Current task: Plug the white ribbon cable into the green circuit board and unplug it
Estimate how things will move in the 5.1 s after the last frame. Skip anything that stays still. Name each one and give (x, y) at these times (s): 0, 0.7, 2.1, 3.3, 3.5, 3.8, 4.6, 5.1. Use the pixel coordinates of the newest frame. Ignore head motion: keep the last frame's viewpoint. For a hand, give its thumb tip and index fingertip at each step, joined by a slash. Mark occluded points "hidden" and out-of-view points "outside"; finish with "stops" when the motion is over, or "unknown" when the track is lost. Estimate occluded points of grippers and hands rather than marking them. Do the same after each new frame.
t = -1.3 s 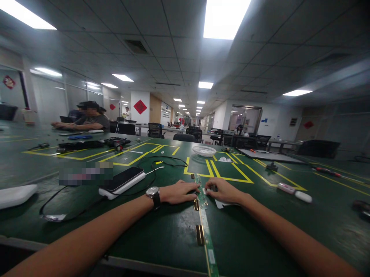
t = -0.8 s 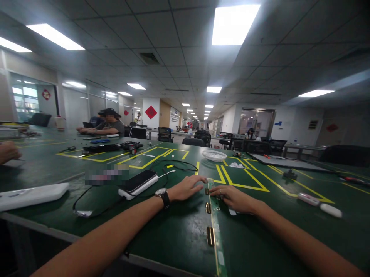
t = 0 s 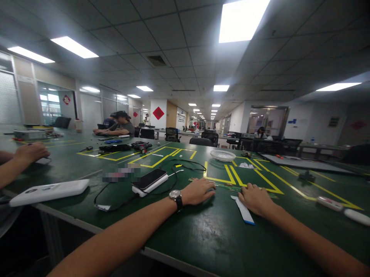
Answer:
long green circuit board: (223, 187) (223, 186) (219, 223) (220, 221) (220, 221) (219, 222) (216, 217) (213, 203)
white ribbon cable with blue tip: (245, 211) (245, 211) (245, 211) (250, 220) (249, 221) (250, 221) (247, 217) (248, 223)
left hand: (215, 194)/(216, 191) (215, 195)/(217, 189) (220, 206)/(221, 196) (220, 205)/(221, 195) (220, 205)/(221, 195) (219, 205)/(221, 195) (217, 200)/(223, 194) (205, 188)/(212, 181)
right hand: (239, 192)/(244, 194) (239, 194)/(240, 195) (235, 193)/(239, 194) (228, 201)/(225, 199) (228, 201)/(225, 200) (227, 201)/(224, 201) (226, 198)/(224, 200) (237, 196)/(224, 193)

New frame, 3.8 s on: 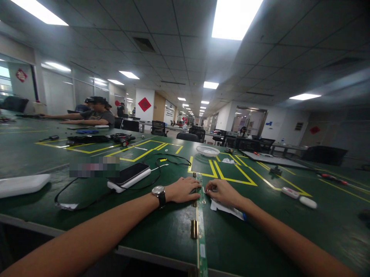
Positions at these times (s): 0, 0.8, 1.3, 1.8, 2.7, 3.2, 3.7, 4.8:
long green circuit board: (200, 212) (197, 208) (195, 196) (202, 182) (203, 183) (199, 184) (195, 210) (198, 212)
left hand: (201, 197)/(203, 188) (199, 193)/(205, 187) (189, 181)/(196, 174) (189, 173)/(193, 170) (190, 183)/(195, 179) (192, 176)/(196, 172) (198, 197)/(203, 182) (203, 203)/(203, 191)
right hand: (209, 193)/(206, 193) (207, 190)/(206, 192) (217, 188)/(206, 186) (222, 183)/(221, 187) (214, 188)/(216, 185) (209, 191)/(208, 186) (207, 199)/(203, 195) (214, 194)/(213, 189)

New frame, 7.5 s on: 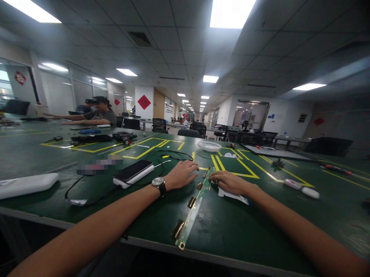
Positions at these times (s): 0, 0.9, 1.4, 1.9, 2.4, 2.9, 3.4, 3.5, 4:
long green circuit board: (198, 200) (209, 179) (208, 179) (194, 200) (204, 207) (204, 208) (204, 208) (204, 208) (200, 208)
white ribbon cable with blue tip: (234, 196) (234, 196) (234, 196) (234, 196) (234, 196) (233, 203) (232, 202) (231, 201) (225, 200)
left hand: (198, 174)/(199, 171) (197, 178)/(199, 174) (197, 180)/(198, 175) (196, 177)/(199, 173) (204, 192)/(205, 181) stops
right hand: (218, 181)/(208, 182) (215, 183)/(220, 178) (217, 181)/(220, 180) (211, 189)/(205, 185) (222, 184)/(227, 182) (213, 187)/(208, 181) (212, 187)/(207, 183) stops

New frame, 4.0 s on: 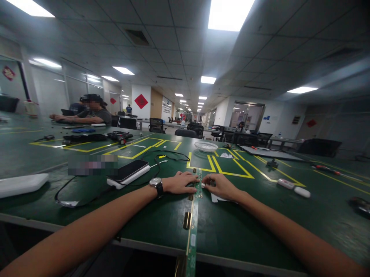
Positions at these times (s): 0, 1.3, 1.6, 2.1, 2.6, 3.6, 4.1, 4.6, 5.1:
long green circuit board: (195, 208) (205, 183) (205, 184) (205, 183) (205, 181) (192, 192) (191, 205) (198, 207) (198, 207)
white ribbon cable with blue tip: (220, 199) (229, 207) (229, 207) (229, 207) (229, 207) (229, 207) (229, 207) (230, 210) (227, 201)
left hand: (197, 191)/(201, 182) (192, 186)/(198, 179) (191, 190)/(202, 181) (191, 184)/(201, 175) (192, 182)/(198, 177) (195, 183)/(196, 186) (197, 190)/(203, 183) (202, 192)/(204, 183) (200, 191)/(203, 182)
right hand: (205, 186)/(202, 185) (221, 180)/(217, 181) (219, 183)/(216, 183) (221, 179)/(218, 180) (214, 181)/(215, 179) (216, 180)/(216, 181) (219, 182)/(223, 181) (215, 190)/(211, 180) (210, 186)/(206, 180)

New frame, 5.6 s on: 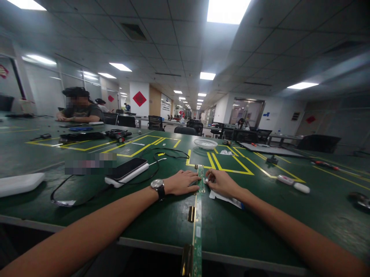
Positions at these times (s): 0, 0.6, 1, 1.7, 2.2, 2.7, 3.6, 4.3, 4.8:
long green circuit board: (198, 205) (196, 204) (196, 201) (199, 179) (202, 178) (199, 179) (195, 204) stops
left hand: (200, 188)/(202, 180) (199, 188)/(203, 180) (195, 173)/(199, 165) (189, 166)/(192, 162) (191, 171)/(194, 166) (190, 170)/(193, 166) (198, 189)/(202, 176) stops
right hand: (209, 183)/(206, 178) (207, 182)/(206, 182) (212, 181)/(200, 182) (215, 177)/(216, 180) (210, 182)/(213, 181) (212, 177)/(212, 181) (216, 176)/(217, 177) (208, 184)/(204, 179) (206, 183)/(202, 179)

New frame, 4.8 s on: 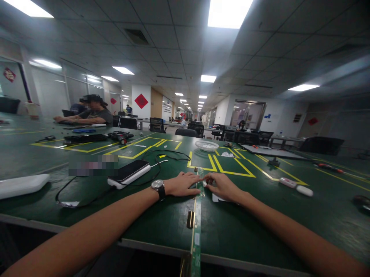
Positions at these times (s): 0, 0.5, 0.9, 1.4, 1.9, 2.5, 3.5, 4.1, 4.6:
long green circuit board: (198, 208) (196, 207) (197, 204) (196, 185) (196, 185) (203, 181) (205, 177) stops
white ribbon cable with blue tip: (221, 199) (223, 198) (230, 200) stops
left hand: (201, 193)/(206, 180) (200, 192)/(200, 183) (195, 180)/(197, 173) (193, 172)/(195, 167) (193, 175)/(195, 170) (192, 187)/(197, 177) (190, 176)/(193, 172) stops
right hand: (208, 186)/(203, 181) (207, 185)/(204, 185) (211, 184)/(200, 184) (225, 179)/(219, 180) (223, 183)/(213, 180) (226, 181)/(215, 177) (220, 179)/(219, 175) stops

